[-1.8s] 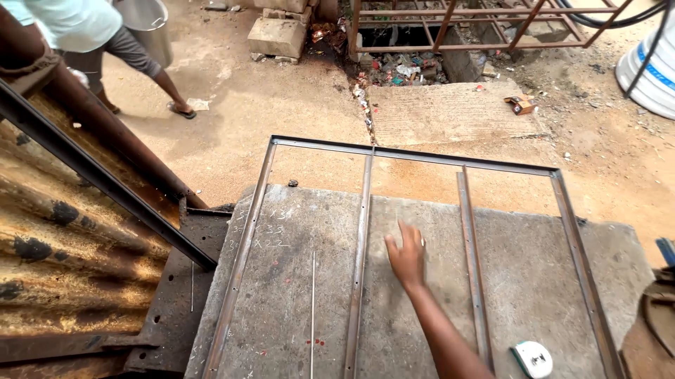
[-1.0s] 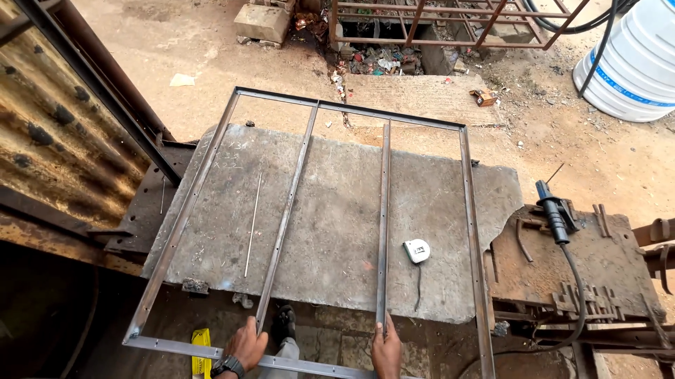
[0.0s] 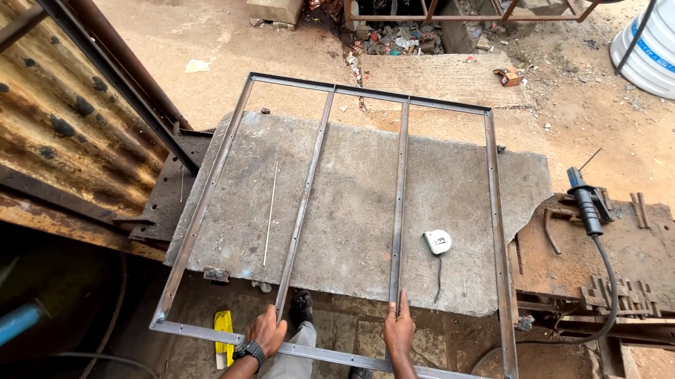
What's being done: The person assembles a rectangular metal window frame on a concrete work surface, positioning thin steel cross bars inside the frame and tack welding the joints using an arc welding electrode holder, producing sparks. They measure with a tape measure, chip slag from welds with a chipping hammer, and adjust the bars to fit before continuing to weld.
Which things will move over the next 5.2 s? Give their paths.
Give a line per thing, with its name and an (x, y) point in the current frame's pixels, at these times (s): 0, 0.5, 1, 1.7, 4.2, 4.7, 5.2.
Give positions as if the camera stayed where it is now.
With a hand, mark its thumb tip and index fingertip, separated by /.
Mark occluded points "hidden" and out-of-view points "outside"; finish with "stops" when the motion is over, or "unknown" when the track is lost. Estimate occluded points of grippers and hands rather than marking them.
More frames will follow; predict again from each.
white tape measure: (438, 241) (438, 241) (438, 241) (438, 241) (438, 241) (438, 241) (421, 238)
thin steel cross bar: (307, 194) (307, 195) (306, 196) (305, 196) hidden (288, 205) (288, 205)
right hand: (393, 305)/(404, 293) (381, 325)/(412, 306) (325, 361)/(340, 325) (302, 364)/(310, 350) outside (505, 280)/(501, 260) (414, 245)/(429, 226)

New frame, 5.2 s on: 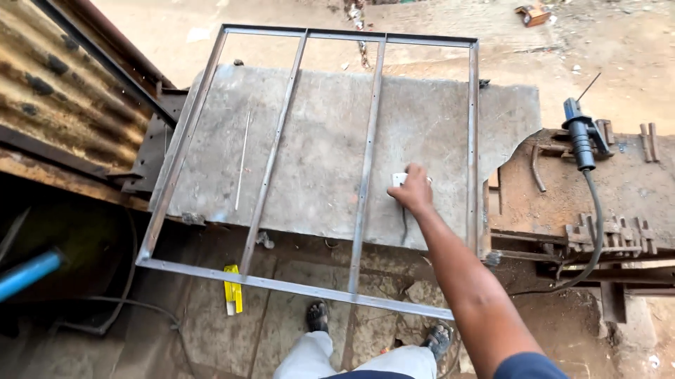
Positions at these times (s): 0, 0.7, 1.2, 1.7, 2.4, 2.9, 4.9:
white tape measure: (404, 181) (323, 280) (265, 251) (265, 252) (266, 247) (292, 225) hidden
blue and black electrode holder: (580, 135) hidden hidden hidden hidden hidden (648, 232)
thin steel cross bar: (368, 158) (368, 158) (368, 158) (368, 186) (372, 178) (373, 172) hidden
left hand: (256, 378)/(247, 364) (327, 292)/(334, 272) (275, 257)/(275, 253) (274, 256)/(274, 253) (277, 249)/(275, 247) (304, 222)/(303, 217) unknown
right hand: (394, 187)/(411, 168) (361, 289)/(363, 287) (455, 286)/(453, 287) (349, 294)/(364, 289) (359, 290)/(367, 291) (359, 292)/(369, 292) (614, 261)/(638, 255)

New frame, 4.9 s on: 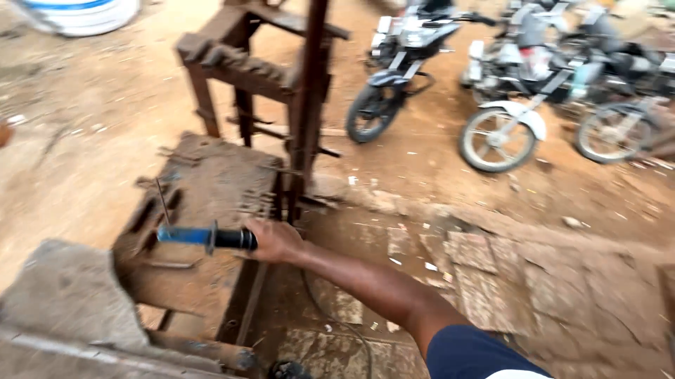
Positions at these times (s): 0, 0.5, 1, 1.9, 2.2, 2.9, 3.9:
blue and black electrode holder: (216, 238) outside outside outside outside outside outside
right hand: (248, 252)/(246, 232) outside outside outside outside outside outside

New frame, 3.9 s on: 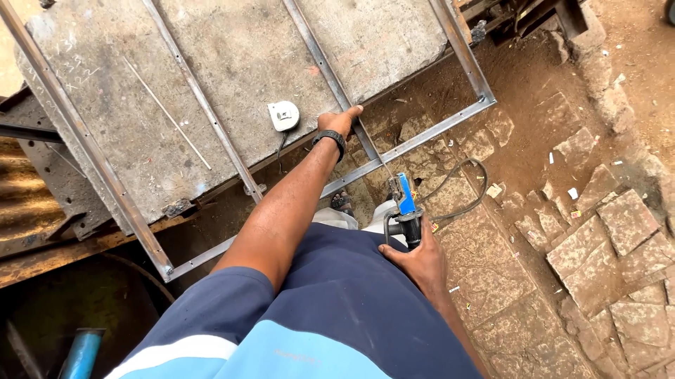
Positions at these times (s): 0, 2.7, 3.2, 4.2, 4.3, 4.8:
blue and black electrode holder: (408, 216) hidden (496, 137) (457, 166) (455, 167) (415, 213)
thin steel cross bar: (317, 53) hidden (295, 25) (308, 53) (310, 55) (312, 62)
left hand: (359, 112)/(349, 123) (127, 139)/(95, 150) (125, 166)/(87, 166) (351, 105)/(321, 101) (351, 106)/(323, 101) (350, 107)/(327, 103)
right hand: (381, 251)/(428, 213) (342, 114)/(348, 97) (463, 154)/(497, 147) (428, 196)/(480, 165) (426, 198)/(476, 165) (394, 251)/(430, 206)

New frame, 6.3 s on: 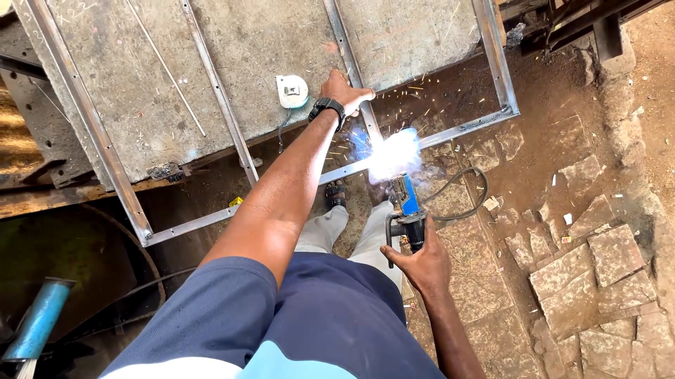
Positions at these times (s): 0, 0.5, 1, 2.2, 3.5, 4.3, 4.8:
white tape measure: (292, 91) (292, 91) (292, 91) (288, 78) (344, 110) (331, 129) (345, 124)
blue and black electrode holder: (411, 216) (411, 216) (416, 217) outside outside stops
thin steel cross bar: (339, 34) (338, 32) (338, 32) outside stops
thin steel cross bar: (209, 68) (209, 68) (209, 68) (209, 68) (174, 61) (194, 69) (193, 62)
left hand: (373, 94)/(344, 82) (372, 94)/(344, 82) (371, 93)/(346, 85) (309, 88)/(284, 66) (259, 174)/(246, 176) (265, 173)/(259, 179) (263, 174)/(256, 177)
right hand: (383, 249)/(430, 216) (382, 250)/(430, 211) (382, 250)/(433, 212) outside (345, 117)/(346, 103) (332, 139)/(333, 125) (346, 136)/(348, 120)

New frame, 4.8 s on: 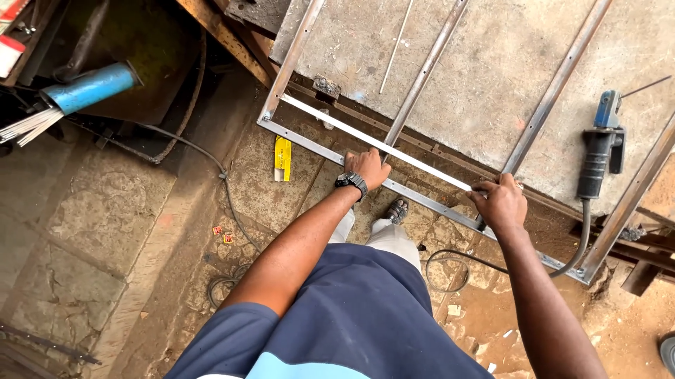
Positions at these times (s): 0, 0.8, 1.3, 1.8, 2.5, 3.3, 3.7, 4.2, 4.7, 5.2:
white tape measure: (482, 194) (483, 194) (481, 195) (480, 195) (478, 199) (500, 174) (474, 106) stops
blue and black electrode holder: (601, 144) (601, 144) (601, 144) (601, 144) (601, 144) (601, 144) (601, 144) (602, 145) (612, 186) (494, 215)
thin steel cross bar: (432, 58) (433, 58) (434, 56) (434, 55) (436, 56) (455, 15) (458, 13) (440, 42) (432, 43) (424, 45)
left hand: (385, 167)/(373, 162) (387, 168)/(375, 166) (389, 168)/(376, 166) (382, 164)/(377, 170) (389, 166)/(376, 169) (389, 162)/(377, 160) (391, 165)/(373, 156) (371, 178)/(370, 157) unknown
right hand: (467, 199)/(476, 189) (466, 200)/(477, 191) (466, 199)/(476, 189) (465, 199)/(475, 189) (464, 201)/(474, 191) (483, 177)/(495, 161) (474, 99)/(487, 89) (597, 165)/(600, 162) (590, 215)/(624, 209) (495, 242)/(505, 207)

